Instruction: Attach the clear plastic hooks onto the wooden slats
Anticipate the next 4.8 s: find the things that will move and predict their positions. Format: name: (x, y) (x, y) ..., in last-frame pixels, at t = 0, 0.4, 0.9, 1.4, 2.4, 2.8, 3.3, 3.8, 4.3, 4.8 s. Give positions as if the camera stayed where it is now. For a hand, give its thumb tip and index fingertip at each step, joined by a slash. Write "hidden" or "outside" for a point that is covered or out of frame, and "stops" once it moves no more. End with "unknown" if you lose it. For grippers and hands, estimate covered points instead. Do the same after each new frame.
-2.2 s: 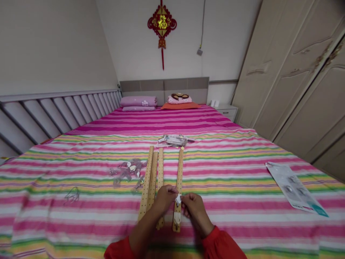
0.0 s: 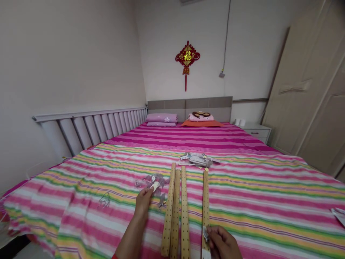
wooden slat with holes: (206, 210) (206, 210) (206, 210) (206, 210) (206, 210) (206, 210) (206, 210) (206, 210) (208, 217) (208, 218)
wall hook with white backing: (155, 186) (174, 197) (200, 218) (212, 235) (210, 215) (208, 211) (207, 212) (207, 214) (208, 217) (208, 220)
left hand: (155, 186)/(152, 193) (175, 200)/(173, 202) (197, 225)/(203, 221) (204, 235)/(210, 234) (210, 212)/(205, 212) (206, 211)/(204, 209) (205, 212)/(202, 210) (203, 212)/(203, 209) (202, 214)/(202, 213) (197, 208)/(197, 208)
right hand: (208, 225)/(211, 239) (199, 219)/(200, 227) (208, 215)/(208, 218) (217, 221)/(215, 230) (212, 217)/(213, 218) (209, 208)/(212, 215) (209, 209)/(213, 217) (208, 209)/(210, 212) (209, 212)/(207, 212) (211, 213)/(211, 219)

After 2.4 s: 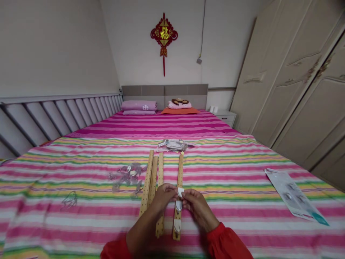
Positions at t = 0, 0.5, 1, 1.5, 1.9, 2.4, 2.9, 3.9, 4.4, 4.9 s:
wooden slat with holes: (180, 187) (180, 187) (180, 187) (180, 187) (180, 194) (179, 195) (179, 191) (179, 192) (180, 193) (180, 202)
wall hook with white backing: (181, 192) (180, 188) (180, 189) (180, 190) (180, 193) (179, 204) stops
wall hook with white backing: hidden hidden hidden hidden hidden (128, 169) (128, 169) (124, 173) (127, 175) (131, 189)
left hand: (180, 190)/(177, 190) (179, 189)/(177, 187) (178, 190)/(176, 189) (177, 190)/(177, 188) (176, 192)/(176, 191) (171, 188)/(171, 188) (126, 169)/(125, 174) (126, 174)/(124, 174) (128, 178)/(126, 176) (133, 192)/(131, 186)
right hand: (182, 193)/(184, 194) (181, 186)/(183, 191) (181, 187)/(184, 192) (180, 187)/(183, 189) (181, 190)/(179, 190) (182, 189)/(183, 194) (183, 188)/(185, 195) (184, 188)/(185, 195) (183, 189)/(185, 196) (177, 189)/(178, 192)

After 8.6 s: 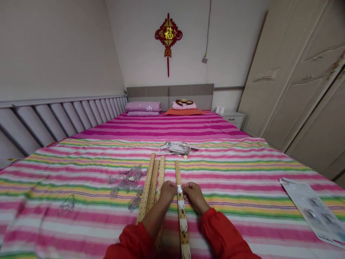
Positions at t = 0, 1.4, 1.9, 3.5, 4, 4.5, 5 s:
wall hook with white backing: hidden (132, 178) (126, 177) (116, 184) (137, 191) (164, 197) (180, 193)
left hand: (178, 188)/(176, 189) (127, 182)/(130, 180) (126, 178)/(126, 179) (115, 187)/(115, 186) (134, 195)/(137, 191) (162, 198)/(161, 192) (179, 202)/(180, 198)
right hand: (181, 185)/(185, 189) (183, 187)/(185, 192) (182, 187)/(185, 193) (135, 190)/(133, 188) (144, 193)/(141, 187) (165, 200)/(167, 203) (183, 196)/(183, 196)

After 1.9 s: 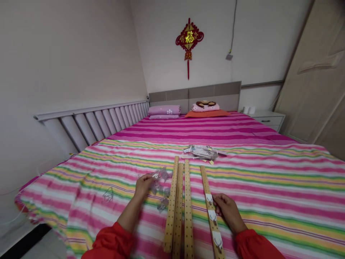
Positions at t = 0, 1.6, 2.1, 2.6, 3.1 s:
wall hook with white backing: (155, 176) (147, 182) (169, 192) (198, 203) (215, 201)
left hand: (154, 177)/(155, 178) (146, 185)/(146, 184) (167, 196)/(169, 192) (196, 204)/(193, 197) (214, 211)/(214, 207)
right hand: (212, 194)/(215, 201) (164, 191)/(161, 188) (177, 196)/(173, 189) (201, 207)/(201, 210) (219, 205)/(218, 206)

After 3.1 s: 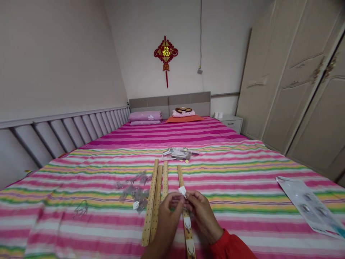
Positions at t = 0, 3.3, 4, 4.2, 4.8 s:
wall hook with white backing: (183, 191) (181, 182) stops
left hand: (182, 198)/(182, 196) (181, 180)/(180, 180) (133, 213)/(138, 201) (133, 214)/(139, 202) (130, 213)/(133, 209)
right hand: (185, 193)/(186, 194) (183, 179)/(186, 183) (147, 205)/(146, 200) (142, 210)/(138, 203) (141, 211)/(138, 204)

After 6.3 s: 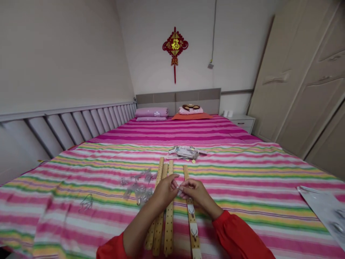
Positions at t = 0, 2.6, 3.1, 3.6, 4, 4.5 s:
wall hook with white backing: (180, 189) (187, 174) (188, 179) stops
right hand: (179, 187)/(181, 189) (191, 171)/(192, 178) (192, 190)/(191, 191) (200, 190)/(200, 191) (204, 202)/(207, 206) (214, 208)/(213, 197)

